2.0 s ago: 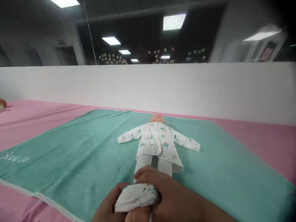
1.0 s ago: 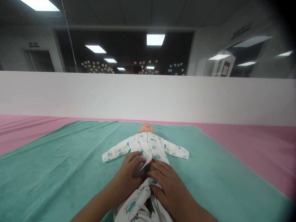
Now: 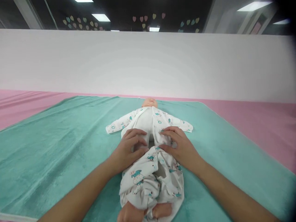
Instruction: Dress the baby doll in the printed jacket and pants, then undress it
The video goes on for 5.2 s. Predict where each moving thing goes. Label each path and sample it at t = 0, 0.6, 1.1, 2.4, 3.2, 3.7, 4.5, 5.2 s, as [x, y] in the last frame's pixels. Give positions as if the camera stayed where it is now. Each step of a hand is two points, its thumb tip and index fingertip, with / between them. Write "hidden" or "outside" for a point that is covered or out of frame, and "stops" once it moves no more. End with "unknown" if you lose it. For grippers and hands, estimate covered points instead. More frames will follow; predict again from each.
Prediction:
white printed baby pants: [151, 180] [154, 180] [153, 182] [154, 178] [153, 177] [153, 177] [153, 176] [153, 169]
left hand: [146, 148]/[146, 146] [144, 146]/[144, 146] [144, 151]/[145, 158] [147, 152]/[153, 143] [145, 143]/[144, 130] [146, 143]/[144, 137] [146, 142]/[137, 127] [140, 131]/[137, 139]
right hand: [162, 144]/[161, 134] [185, 130]/[182, 126] [165, 153]/[168, 159] [167, 142]/[163, 128] [165, 143]/[162, 127] [165, 143]/[163, 130] [163, 143]/[167, 125] [164, 136]/[165, 133]

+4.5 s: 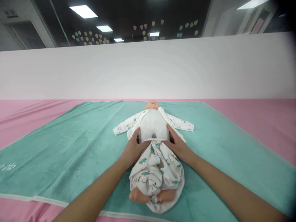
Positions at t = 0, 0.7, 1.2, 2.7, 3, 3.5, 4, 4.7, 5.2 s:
white printed baby pants: [156, 170] [156, 163] [156, 162] [155, 152] [157, 152] stops
left hand: [149, 139]/[140, 127] [143, 131]/[141, 138] [144, 130]/[142, 124] [143, 122]/[141, 125] [143, 123]/[143, 122] [142, 120]/[142, 121] [142, 126]/[141, 131] [142, 134]/[143, 130] [143, 130]/[140, 129]
right hand: [164, 141]/[168, 124] [165, 135]/[166, 132] [162, 130]/[164, 121] [167, 124]/[165, 118] [168, 125]/[163, 118] [168, 120]/[169, 120] [169, 125]/[171, 130] [170, 132]/[169, 129] unknown

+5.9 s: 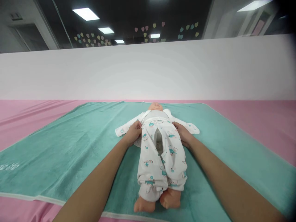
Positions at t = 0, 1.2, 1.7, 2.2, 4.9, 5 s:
left hand: [145, 131]/[142, 129] [144, 126]/[145, 125] [142, 122]/[142, 125] [142, 122]/[141, 125] [146, 124]/[141, 125] [146, 124]/[141, 125]
right hand: [169, 131]/[171, 129] [171, 123]/[170, 123] [174, 120]/[172, 122] [175, 121]/[171, 124] [167, 128]/[168, 127] [167, 127]/[169, 127]

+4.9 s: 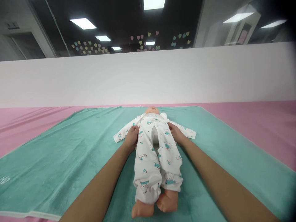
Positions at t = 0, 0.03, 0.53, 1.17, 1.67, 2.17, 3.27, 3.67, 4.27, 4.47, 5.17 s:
white printed baby pants: [157, 156] [157, 156] [159, 157] [160, 156] [160, 158] [161, 158] [160, 157] [159, 156] [162, 160] [162, 159] [163, 157]
white printed baby jacket: [154, 118] [154, 118] [154, 118] [154, 118] [154, 118] [154, 118] [154, 118] [153, 122] [155, 125] stops
left hand: [143, 129]/[139, 130] [143, 129]/[139, 130] [146, 135]/[144, 130] [145, 134]/[144, 131] [148, 136]/[146, 130] unknown
right hand: [165, 132]/[166, 131] [165, 131]/[166, 131] [168, 130]/[165, 129] [166, 130]/[162, 128] [166, 131]/[162, 129] [166, 131]/[162, 128] [164, 130]/[164, 130] [169, 134]/[165, 131] [184, 202]/[189, 194] [184, 204]/[187, 192] outside/[209, 219]

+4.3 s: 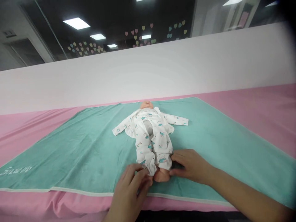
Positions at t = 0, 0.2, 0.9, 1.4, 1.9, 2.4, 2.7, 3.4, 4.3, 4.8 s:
left hand: [146, 181]/[149, 174] [148, 183]/[151, 169] [171, 176]/[169, 171] [169, 169]/[174, 167] [159, 188]/[167, 185] [159, 181]/[167, 178] [164, 184]/[171, 181] [145, 190]/[144, 178] [135, 172]/[137, 175] unknown
right hand: [170, 173]/[175, 168] [170, 174]/[175, 167] [181, 186]/[187, 182] [189, 184]/[194, 178] [177, 187]/[178, 172] [176, 181]/[178, 183] [185, 176]/[186, 181] [175, 188]/[167, 181] [147, 179]/[151, 174] [155, 201]/[161, 198]

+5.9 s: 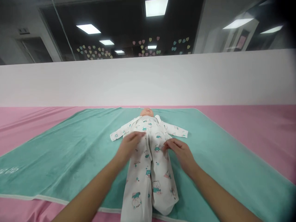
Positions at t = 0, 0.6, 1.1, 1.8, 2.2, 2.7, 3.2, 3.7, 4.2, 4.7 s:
white printed baby pants: [150, 164] [150, 161] [147, 157] [152, 156] [154, 156] [156, 156] [154, 157] [152, 159] stops
left hand: [140, 136]/[145, 135] [134, 148]/[137, 146] [141, 146]/[144, 142] [146, 152]/[150, 144] [146, 152]/[150, 143] [144, 149]/[146, 144] [133, 151]/[133, 155] [127, 148]/[130, 153] [124, 140]/[129, 142] [116, 134]/[120, 129]
right hand: [169, 142]/[164, 147] [163, 151]/[155, 144] [152, 157]/[148, 139] [157, 151]/[156, 149] unknown

